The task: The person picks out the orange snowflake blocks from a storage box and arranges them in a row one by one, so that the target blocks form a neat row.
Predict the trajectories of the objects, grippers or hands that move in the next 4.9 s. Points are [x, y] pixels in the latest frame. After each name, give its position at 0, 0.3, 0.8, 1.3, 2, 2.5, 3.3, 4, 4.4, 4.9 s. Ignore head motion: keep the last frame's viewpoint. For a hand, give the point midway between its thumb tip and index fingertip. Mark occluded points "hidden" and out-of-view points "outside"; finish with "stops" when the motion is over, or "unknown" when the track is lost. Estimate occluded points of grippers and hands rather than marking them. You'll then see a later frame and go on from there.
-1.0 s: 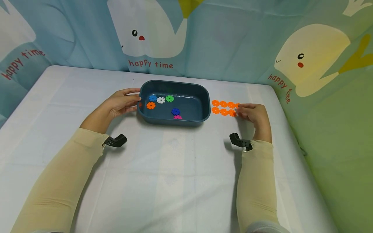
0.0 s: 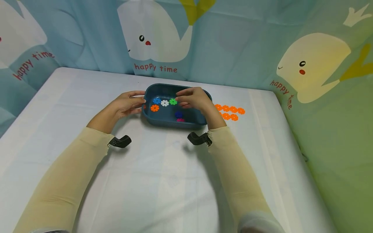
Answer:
right hand: [184, 97] [171, 101] [165, 106] stops

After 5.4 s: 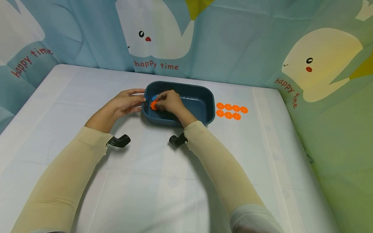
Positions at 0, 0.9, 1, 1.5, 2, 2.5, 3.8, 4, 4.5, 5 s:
orange snowflake block: [154, 106] [154, 102] [155, 103] [158, 103] [163, 104] [168, 104] [192, 99] [196, 97] [211, 96] [225, 97]
right hand: [163, 104] [163, 101] [163, 101] [166, 102] [171, 103] [177, 104] [201, 97] [205, 96] [220, 95] [234, 95]

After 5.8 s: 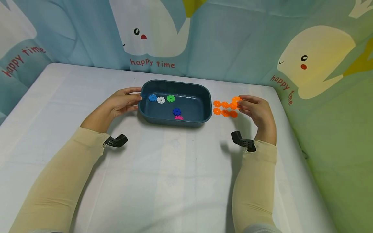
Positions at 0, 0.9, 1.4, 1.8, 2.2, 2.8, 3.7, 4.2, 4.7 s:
orange snowflake block: [237, 102] [244, 109] [243, 113] [243, 114] stops
right hand: [245, 99] [252, 109] [252, 112] [252, 113] [252, 113] [252, 114] [252, 114] [253, 112] [249, 99]

